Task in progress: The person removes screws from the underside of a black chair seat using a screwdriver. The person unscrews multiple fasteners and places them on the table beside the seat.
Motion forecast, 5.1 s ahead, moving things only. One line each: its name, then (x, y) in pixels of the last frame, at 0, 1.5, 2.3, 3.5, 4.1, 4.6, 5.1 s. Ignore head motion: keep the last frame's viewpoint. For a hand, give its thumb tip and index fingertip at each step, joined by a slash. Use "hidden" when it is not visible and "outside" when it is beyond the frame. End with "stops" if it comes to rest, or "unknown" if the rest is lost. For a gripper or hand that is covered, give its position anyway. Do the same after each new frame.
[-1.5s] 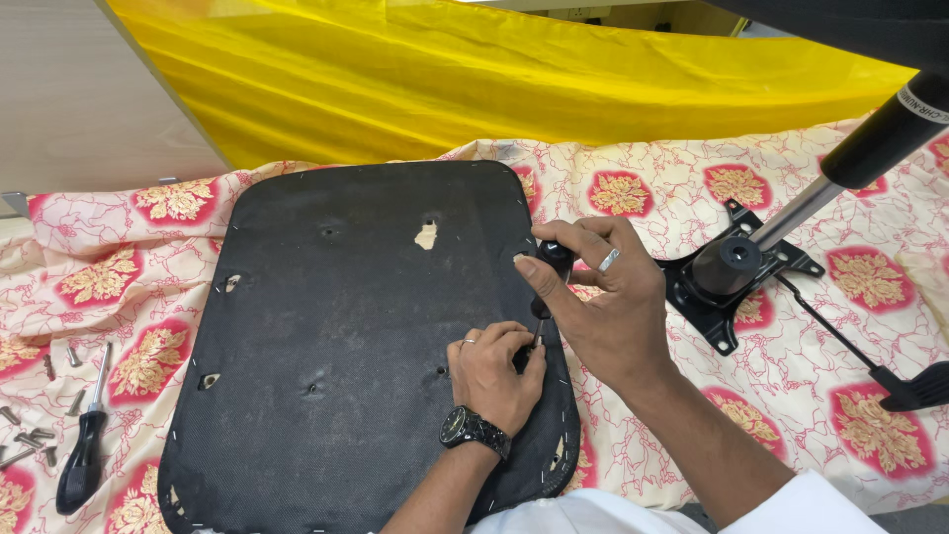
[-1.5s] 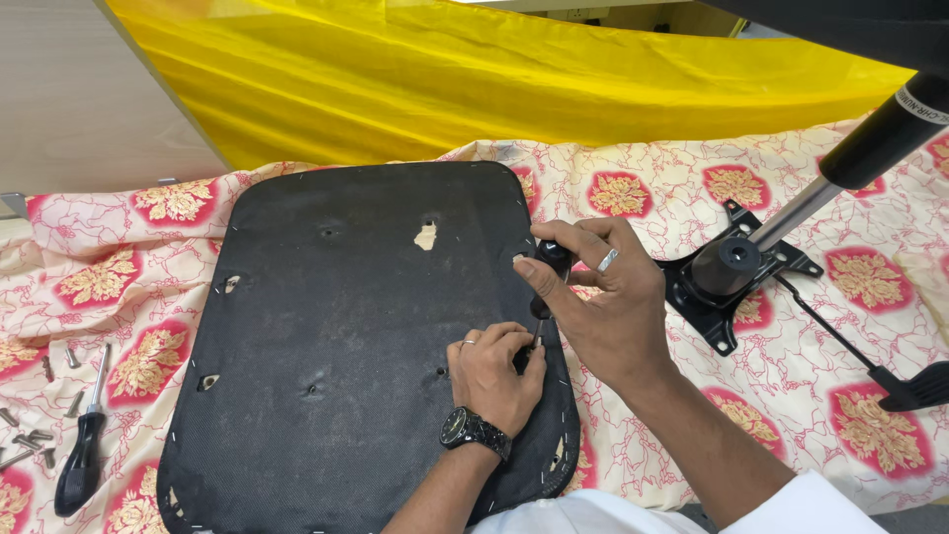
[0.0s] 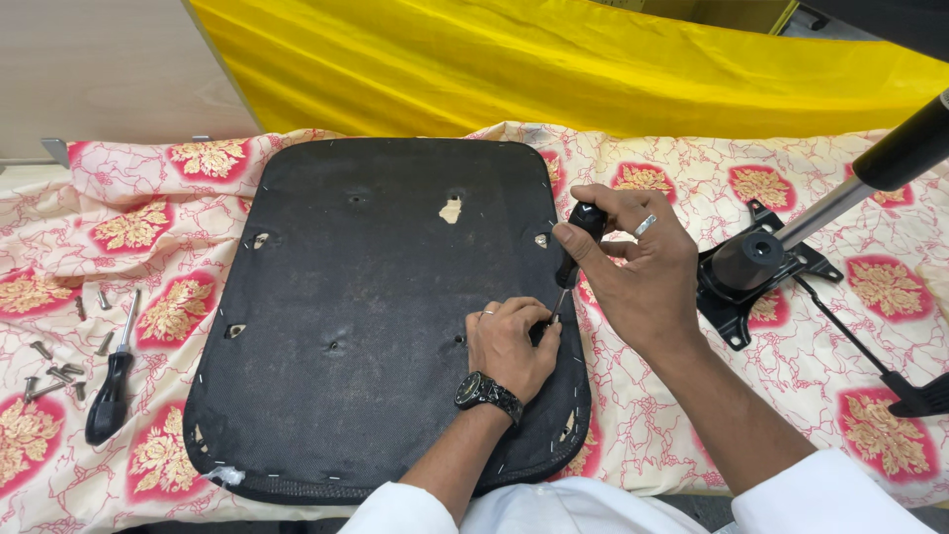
right hand: (564, 232)/(577, 188) (578, 229)/(577, 188) (581, 222)/(577, 183) (592, 224)/(589, 187) (565, 241)/(574, 202) (575, 232)/(587, 191) (575, 239)/(589, 193)

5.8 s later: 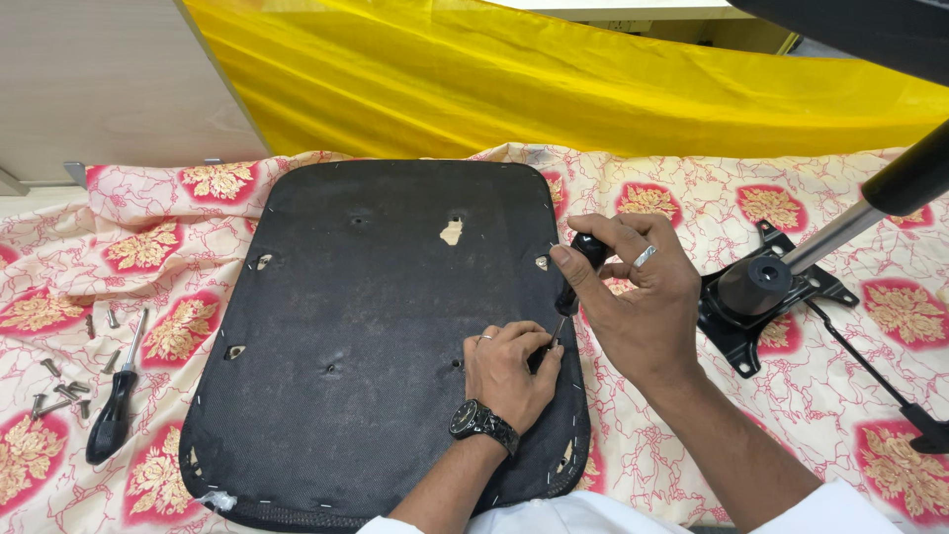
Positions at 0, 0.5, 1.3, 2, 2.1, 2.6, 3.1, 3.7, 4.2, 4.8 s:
right hand: (564, 253)/(576, 217) (578, 251)/(583, 213) (586, 245)/(586, 214) (570, 244)/(568, 204) (587, 244)/(585, 211) (596, 248)/(586, 203) (592, 254)/(590, 206) (589, 259)/(599, 221) (577, 266)/(588, 228) (583, 257)/(584, 210)

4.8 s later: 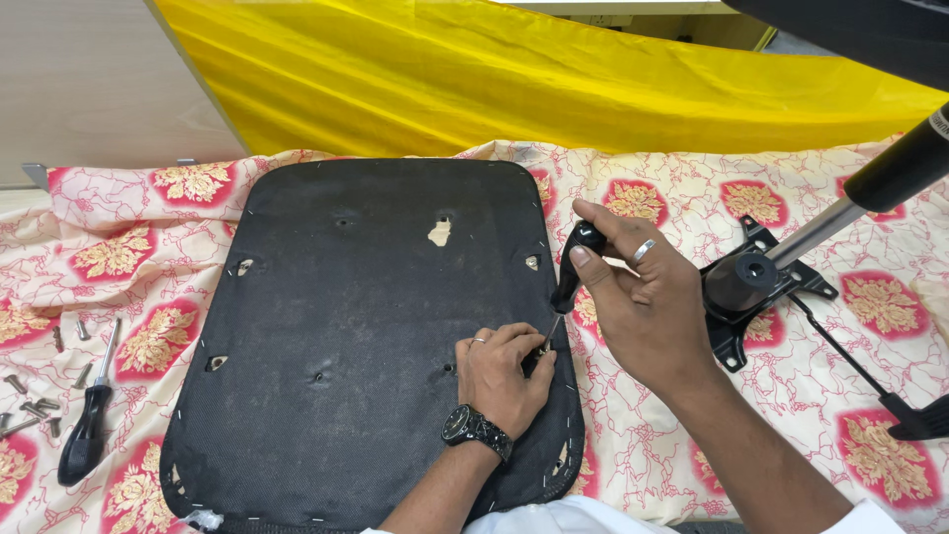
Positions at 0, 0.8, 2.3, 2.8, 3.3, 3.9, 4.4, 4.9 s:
black-handled screwdriver: (569, 276) (552, 287) (580, 281) (578, 286) (571, 296) (560, 287) (559, 285) (568, 283)
right hand: (577, 257)/(577, 209) (546, 269)/(542, 222) (589, 251)/(589, 213) (580, 256)/(587, 218) (559, 268)/(569, 229) (564, 266)/(556, 222) (554, 260)/(552, 213) (565, 267)/(571, 219)

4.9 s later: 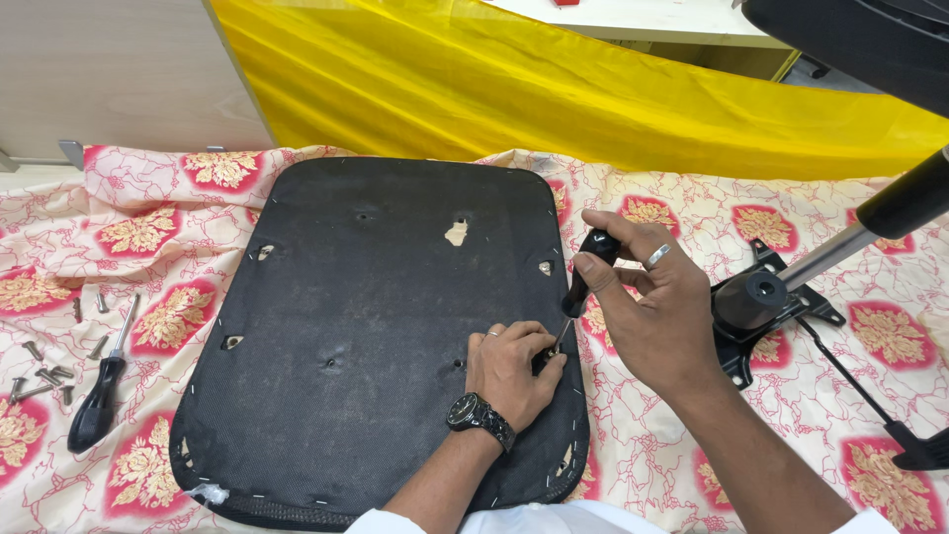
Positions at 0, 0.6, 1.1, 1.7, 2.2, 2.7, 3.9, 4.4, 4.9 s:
right hand: (581, 264)/(589, 219) (607, 243)/(611, 204) (604, 245)/(607, 208) (598, 251)/(600, 216) (594, 256)/(596, 224) (596, 255)/(604, 225) (602, 252)/(609, 219) (610, 247)/(612, 210) (613, 248)/(615, 216)

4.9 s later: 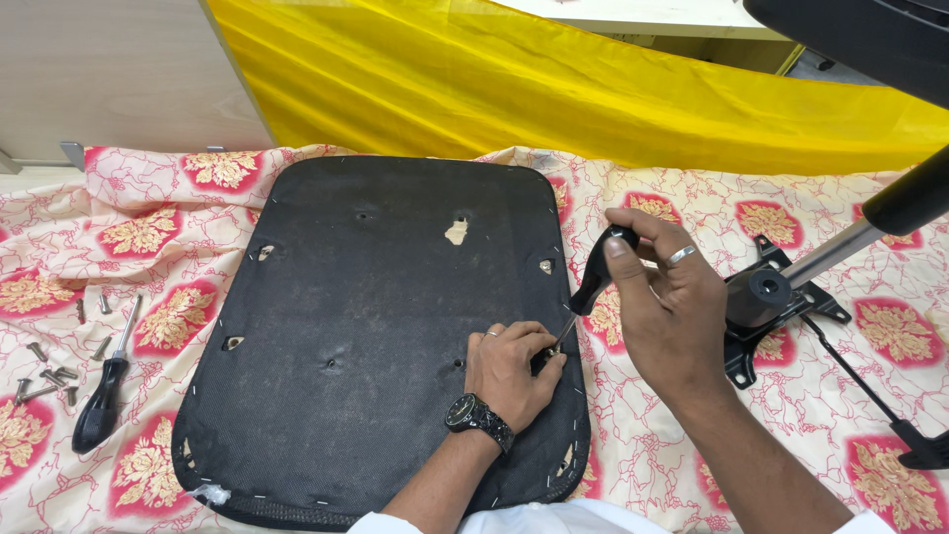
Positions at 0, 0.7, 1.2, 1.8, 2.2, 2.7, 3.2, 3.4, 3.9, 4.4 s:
black-handled screwdriver: (596, 277) (601, 278) (588, 281) (589, 284) (585, 287) (588, 280) (595, 283) (599, 290) (620, 309) (611, 310)
right hand: (612, 247)/(613, 214) (614, 256)/(616, 215) (586, 256)/(597, 218) (594, 264)/(601, 212) (585, 263)/(598, 215) (586, 262)/(589, 217) (580, 275)/(582, 228) (577, 295)/(585, 241) (597, 303)/(610, 247) (588, 298)/(603, 241)

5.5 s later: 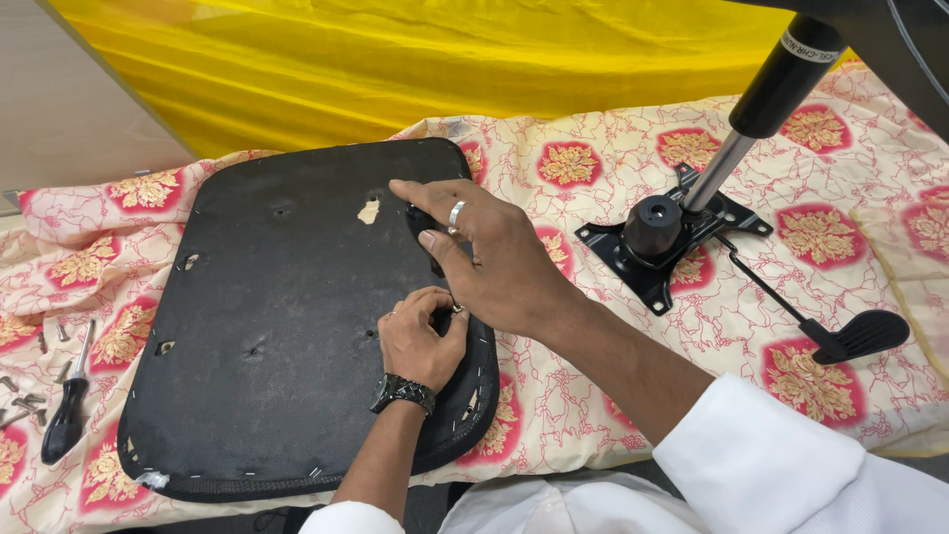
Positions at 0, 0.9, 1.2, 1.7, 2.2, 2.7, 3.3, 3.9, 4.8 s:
black-handled screwdriver: (430, 242) (425, 231) (429, 227) (424, 226) (430, 235) (421, 239) (437, 225) (440, 221) (448, 194)
small metal screw: (455, 309) hidden hidden hidden (455, 303) (461, 305) (461, 302) (470, 303) (462, 288)
left hand: (461, 313)/(452, 307) (463, 313)/(452, 308) (461, 307)/(452, 298) (457, 310)/(451, 297) (456, 311)/(455, 297) (461, 311)/(464, 303) (462, 311)/(461, 297) (468, 315)/(467, 301) (467, 292)/(462, 286)
right hand: (427, 241)/(396, 183) (405, 248)/(399, 186) (420, 241)/(410, 169) (413, 225)/(410, 172) (424, 219)/(436, 171) (412, 227)/(429, 179) (428, 217)/(442, 170) (418, 227)/(428, 169) (432, 196)/(454, 118)

